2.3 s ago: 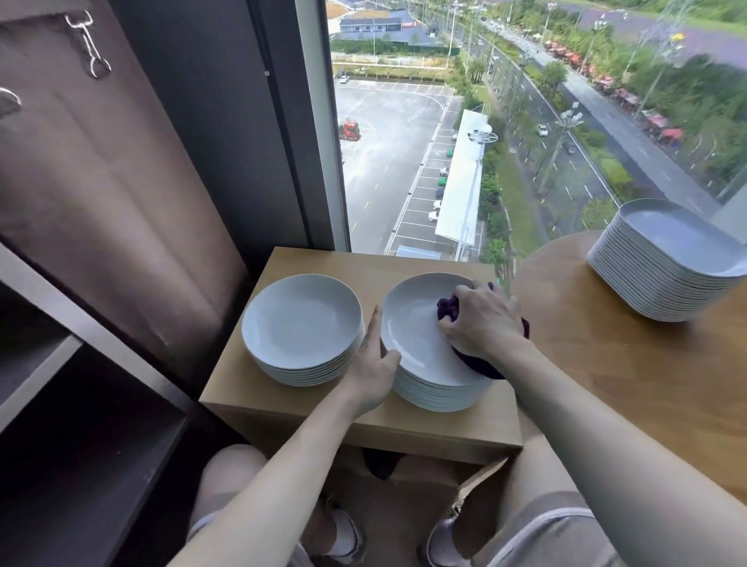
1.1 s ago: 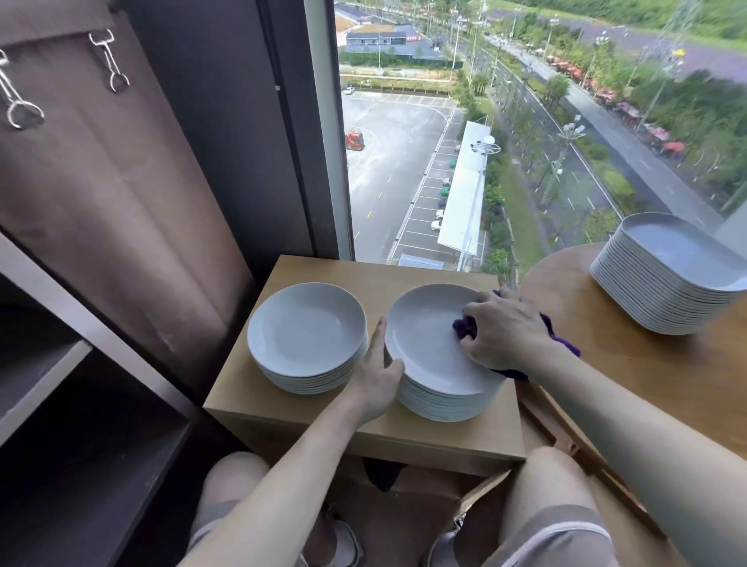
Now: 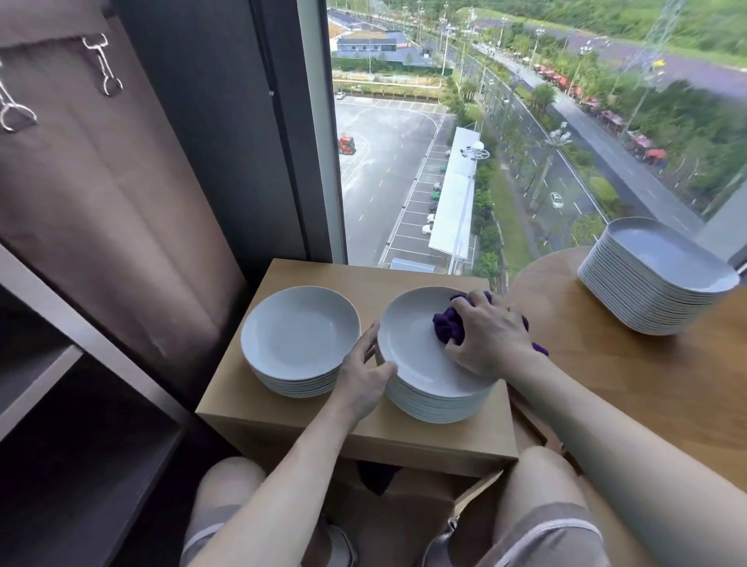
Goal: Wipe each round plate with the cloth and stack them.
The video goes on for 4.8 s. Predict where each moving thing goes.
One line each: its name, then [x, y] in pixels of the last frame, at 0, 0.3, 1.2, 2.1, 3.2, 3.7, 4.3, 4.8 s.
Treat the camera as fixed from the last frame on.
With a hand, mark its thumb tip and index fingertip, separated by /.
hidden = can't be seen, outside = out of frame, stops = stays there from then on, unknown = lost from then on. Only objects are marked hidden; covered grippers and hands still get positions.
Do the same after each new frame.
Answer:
purple cloth: [462, 327] [427, 313] [485, 323] [462, 362] [466, 368] [486, 350] [485, 369] [459, 351]
round white plate: [440, 341] [440, 341] [440, 341] [440, 341] [440, 341] [439, 340] [438, 337] [332, 300]
left hand: [393, 368]/[381, 321] [394, 370]/[379, 325] [395, 370]/[386, 321] [389, 369]/[381, 324] [390, 363]/[387, 315] [387, 350]/[378, 322] [378, 336]/[387, 303] [266, 320]/[283, 309]
right hand: [446, 340]/[454, 311] [405, 323]/[410, 299] [446, 323]/[456, 306] [441, 374]/[439, 362] [434, 364]/[441, 358] [466, 348]/[476, 337] [472, 364]/[475, 352] [445, 349]/[450, 326]

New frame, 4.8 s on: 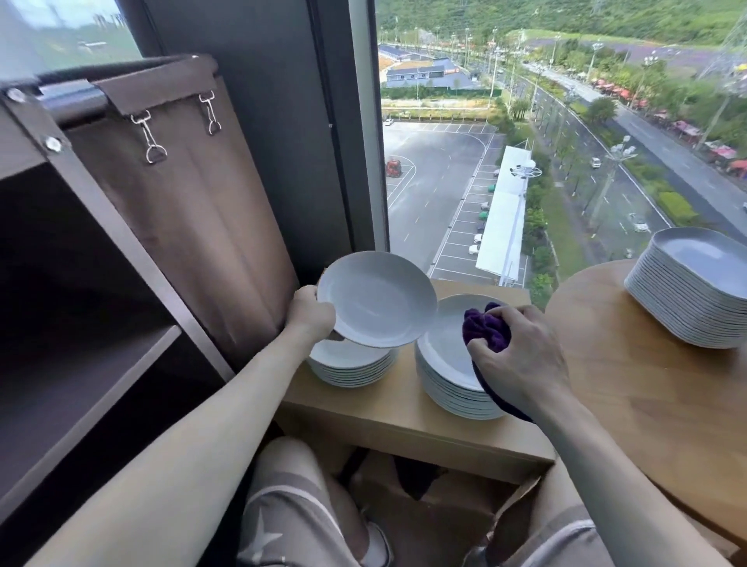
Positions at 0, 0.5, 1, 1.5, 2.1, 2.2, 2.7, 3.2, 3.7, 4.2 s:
purple cloth: [489, 341] [449, 342] [466, 350] [483, 363] [478, 368] [471, 367] [438, 323] [513, 346] [453, 365] [488, 331]
round white plate: [377, 298] [336, 319] [343, 322] stops
left hand: [321, 313]/[335, 304] [291, 343]/[294, 327] [300, 341]/[301, 329] [315, 328]/[297, 313] [432, 365]/[425, 325] [431, 368]/[429, 323] [435, 361]/[420, 321] [436, 361]/[424, 316] [425, 354]/[420, 319] [433, 360]/[425, 314]
right hand: [475, 338]/[482, 320] [435, 340]/[444, 322] [455, 350]/[460, 335] [471, 363]/[477, 347] [460, 377]/[467, 342] [460, 377]/[459, 346] [422, 337]/[425, 314] [497, 346]/[500, 334] [433, 365]/[425, 347] [473, 328]/[476, 313]

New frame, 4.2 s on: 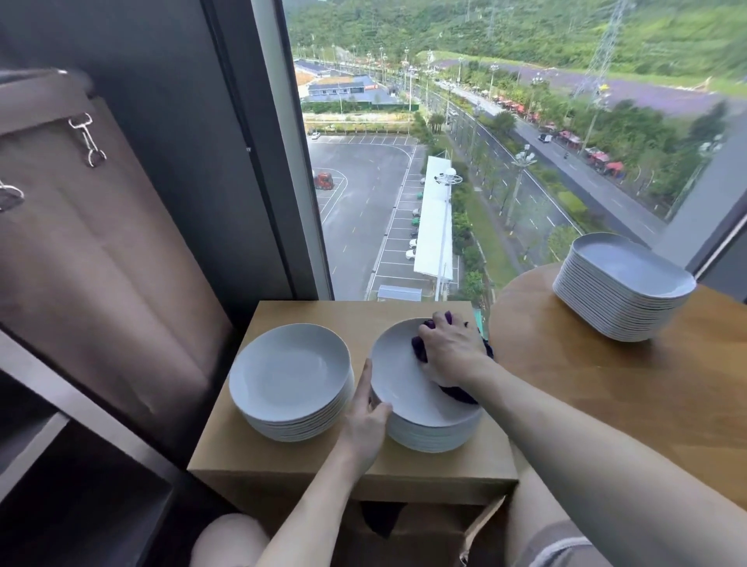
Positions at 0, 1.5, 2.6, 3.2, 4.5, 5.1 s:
purple cloth: [441, 357] [458, 404] [477, 403] [428, 426] [464, 420] [435, 415]
round white plate: [430, 371] [430, 371] [430, 371] [430, 371] [425, 364] [320, 358]
left hand: [390, 401]/[375, 351] [386, 404]/[369, 357] [390, 404]/[371, 358] [386, 399]/[371, 358] [387, 373]/[372, 371] [279, 404]/[285, 378]
right hand: [426, 356]/[426, 338] [435, 394]/[433, 374] [444, 388]/[454, 366] [398, 412]/[399, 392] [449, 414]/[453, 380] [419, 416]/[427, 381]

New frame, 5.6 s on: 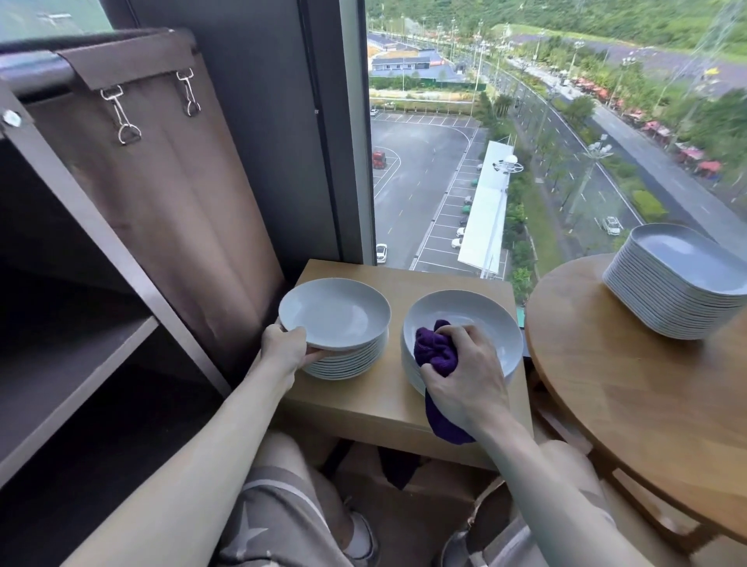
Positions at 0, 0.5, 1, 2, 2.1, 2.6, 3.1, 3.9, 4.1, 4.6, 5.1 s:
purple cloth: [439, 367] [468, 372] [489, 381] [433, 358] [428, 345] [474, 326] [478, 361] [462, 316] [498, 335] [434, 364] [449, 319]
left hand: [301, 342]/[302, 323] [287, 345]/[300, 337] [362, 352]/[369, 340] [418, 347]/[403, 317] [420, 344]/[405, 316] [426, 361]/[406, 313] [423, 360]/[403, 318] [430, 365]/[404, 317] [432, 363]/[405, 317] [414, 353]/[403, 320] [430, 364]/[404, 318]
right hand: [427, 363]/[434, 340] [454, 367]/[463, 341] [476, 369]/[484, 343] [419, 348]/[413, 335] [411, 341]/[412, 319] [461, 325]/[458, 304] [472, 370]/[460, 333] [448, 317]/[445, 298] [480, 334]/[482, 318] [417, 357]/[410, 331] [440, 320]/[437, 297]

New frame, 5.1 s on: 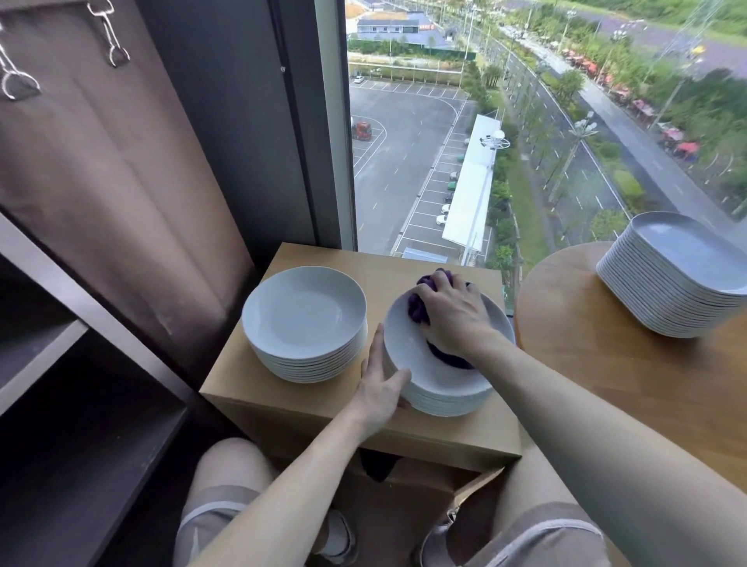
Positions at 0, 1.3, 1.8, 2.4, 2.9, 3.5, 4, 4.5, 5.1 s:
purple cloth: [434, 316] [448, 339] [466, 385] [473, 412] [486, 413] [479, 416] [472, 418] [467, 419] [472, 383]
round white plate: [448, 339] [448, 339] [448, 339] [448, 336] [443, 335] [318, 288] [303, 301] [302, 304] [303, 308]
left hand: [412, 369]/[385, 316] [410, 366]/[384, 319] [409, 360]/[377, 346] [403, 362]/[403, 377] [404, 351]/[392, 350] [274, 328]/[283, 303] [257, 337]/[260, 320] [248, 339]/[258, 329] [405, 367]/[379, 338]
right hand: [424, 318]/[421, 292] [432, 323]/[441, 300] [447, 377]/[454, 343] [456, 402]/[470, 366] [470, 401]/[483, 367] [465, 400]/[480, 373] [460, 401]/[471, 371] [454, 401]/[466, 369] [463, 367]/[481, 335]

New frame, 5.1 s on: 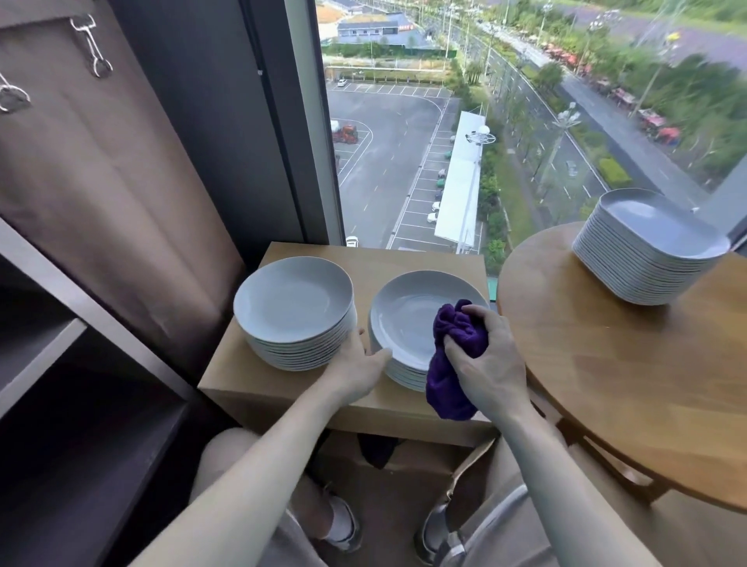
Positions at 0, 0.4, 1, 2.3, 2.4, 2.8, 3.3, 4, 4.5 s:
purple cloth: [454, 354] [436, 328] [397, 324] [456, 366] [443, 367] [400, 347] [448, 323] [412, 317] [436, 354]
left hand: [392, 346]/[368, 323] [405, 351]/[369, 304] [410, 359]/[371, 307] [384, 338]/[372, 310] [383, 337]/[373, 306] [386, 324]/[374, 306] [391, 334]/[375, 308] [383, 338]/[374, 311] [381, 339]/[369, 313]
right hand: [445, 340]/[460, 310] [427, 311]/[436, 291] [391, 329]/[371, 309] [434, 346]/[442, 330] [422, 354]/[423, 335] [395, 336]/[382, 311] [429, 317]/[431, 290] [394, 316]/[395, 286] [416, 349]/[421, 319]

